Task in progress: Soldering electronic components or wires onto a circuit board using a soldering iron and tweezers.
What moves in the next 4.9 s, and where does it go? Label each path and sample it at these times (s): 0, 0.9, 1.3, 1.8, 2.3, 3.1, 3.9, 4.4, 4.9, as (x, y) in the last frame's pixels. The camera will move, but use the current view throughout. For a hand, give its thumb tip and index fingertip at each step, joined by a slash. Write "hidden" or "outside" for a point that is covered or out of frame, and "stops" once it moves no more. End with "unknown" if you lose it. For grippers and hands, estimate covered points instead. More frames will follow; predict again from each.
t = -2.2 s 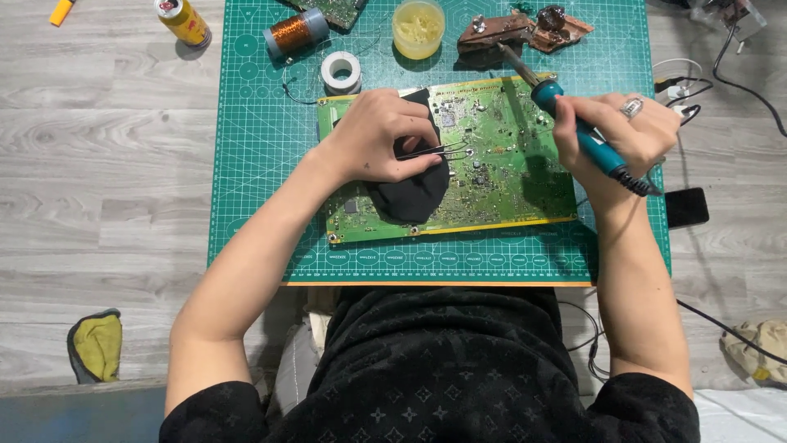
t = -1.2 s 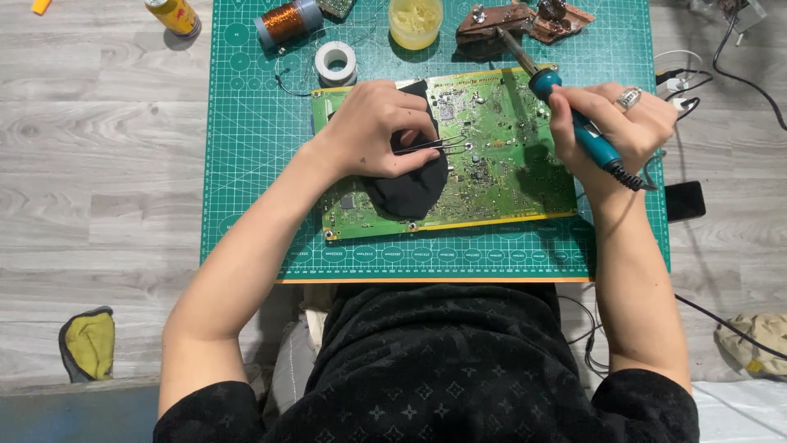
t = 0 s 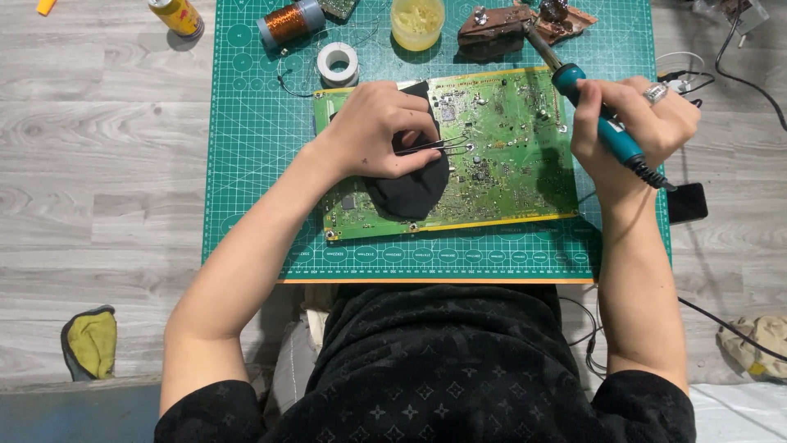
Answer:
teal soldering iron: (594, 111) (617, 106) (617, 104) (604, 111) (590, 116) (573, 121) (579, 116) (579, 117) (587, 114)
right hand: (589, 80)/(580, 92) (621, 74)/(612, 85) (624, 73)/(610, 84) (601, 81)/(590, 91) (583, 90)/(576, 96) (565, 88)/(560, 105) (567, 84)/(565, 98) (569, 85)/(565, 96) (579, 85)/(572, 92)

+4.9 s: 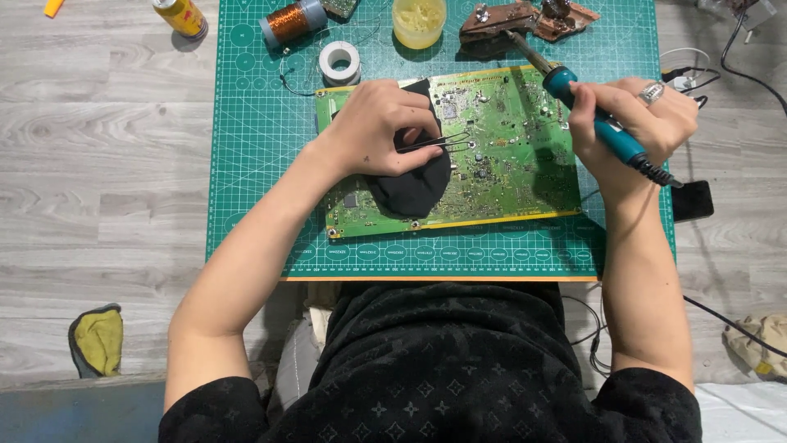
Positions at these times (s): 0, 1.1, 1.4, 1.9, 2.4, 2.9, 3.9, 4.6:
teal soldering iron: (589, 113) (609, 108) (642, 88) (739, 32) outside (749, 25) (733, 51) (657, 20)
left hand: (432, 145)/(423, 142) (434, 144)/(424, 141) (435, 143)/(429, 140) (432, 140)/(426, 135) (423, 145)/(423, 135) (202, 57)/(198, 56) (217, 72)/(211, 71) (421, 138)/(421, 123)
right hand: (582, 83)/(574, 90) (606, 75)/(598, 86) (640, 63)/(634, 65) (716, 15)/(750, 9) outside (785, 7)/(764, 20) (766, 30)/(747, 41) outside/(660, 12)

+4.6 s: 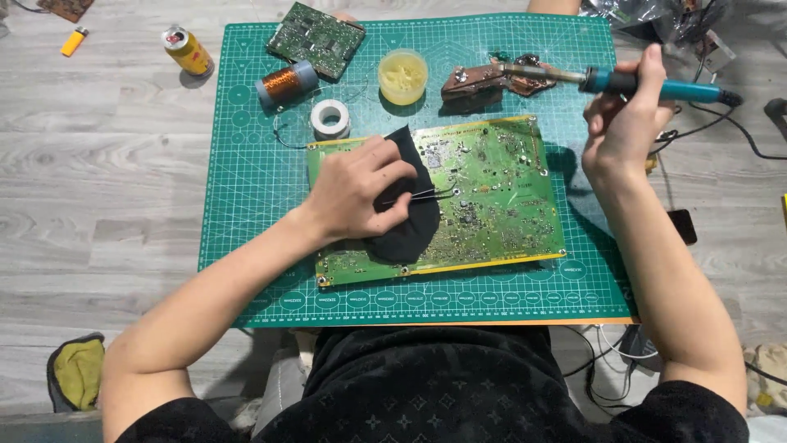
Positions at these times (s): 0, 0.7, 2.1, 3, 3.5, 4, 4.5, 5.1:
teal soldering iron: (625, 84) (656, 94) (652, 97) (627, 97) (629, 96) (621, 96) (619, 96) (611, 99)
right hand: (659, 53)/(626, 76) (697, 67)/(666, 89) (690, 72)/(659, 91) (652, 70)/(631, 87) (653, 70)/(633, 86) (643, 73)/(623, 86) (640, 73)/(622, 86) (631, 76)/(610, 88)

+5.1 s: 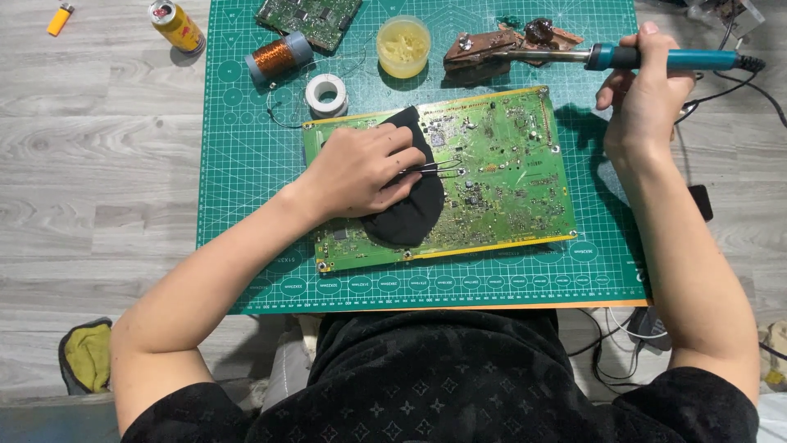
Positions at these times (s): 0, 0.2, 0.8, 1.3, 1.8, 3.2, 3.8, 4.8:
teal soldering iron: (628, 58) (633, 56) (637, 54) (630, 56) (628, 57) (619, 61) (618, 60) (611, 63)
right hand: (653, 30)/(628, 46) (659, 26)/(633, 44) (665, 25)/(640, 42) (653, 27)/(631, 44) (650, 29)/(630, 44) (632, 38)/(616, 48) (635, 36)/(620, 46) (623, 41)/(609, 49)

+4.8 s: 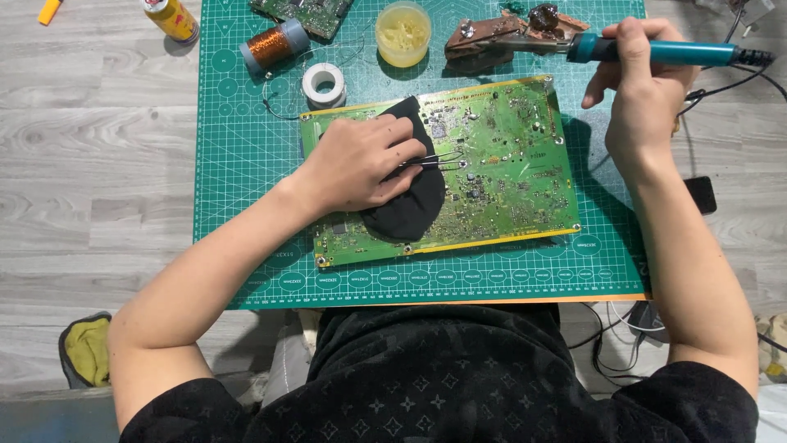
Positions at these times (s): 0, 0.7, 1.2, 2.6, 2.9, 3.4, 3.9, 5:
teal soldering iron: (615, 50) (617, 50) (630, 47) (633, 50) (647, 49) (639, 57) (635, 61) (620, 73)
right hand: (629, 26)/(613, 35) (631, 24)/(614, 35) (647, 20)/(632, 30) (656, 22)/(656, 29) (668, 17)/(661, 29) (650, 27)/(648, 42) (641, 32)/(634, 49) (607, 49)/(600, 56)

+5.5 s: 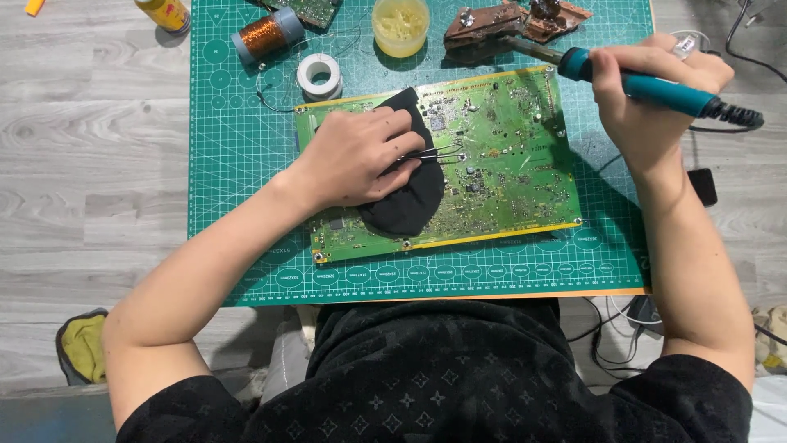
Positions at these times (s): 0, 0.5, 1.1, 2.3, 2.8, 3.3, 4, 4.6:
teal soldering iron: (611, 76) (599, 90) (607, 90) (614, 89) (593, 95) (597, 92) stops
right hand: (591, 54)/(594, 63) (576, 71)/(579, 70) (586, 65)/(587, 69) (590, 59)/(594, 66) (565, 71)/(570, 73) (571, 70)/(576, 72) (584, 59)/(584, 68) (578, 66)/(579, 70)

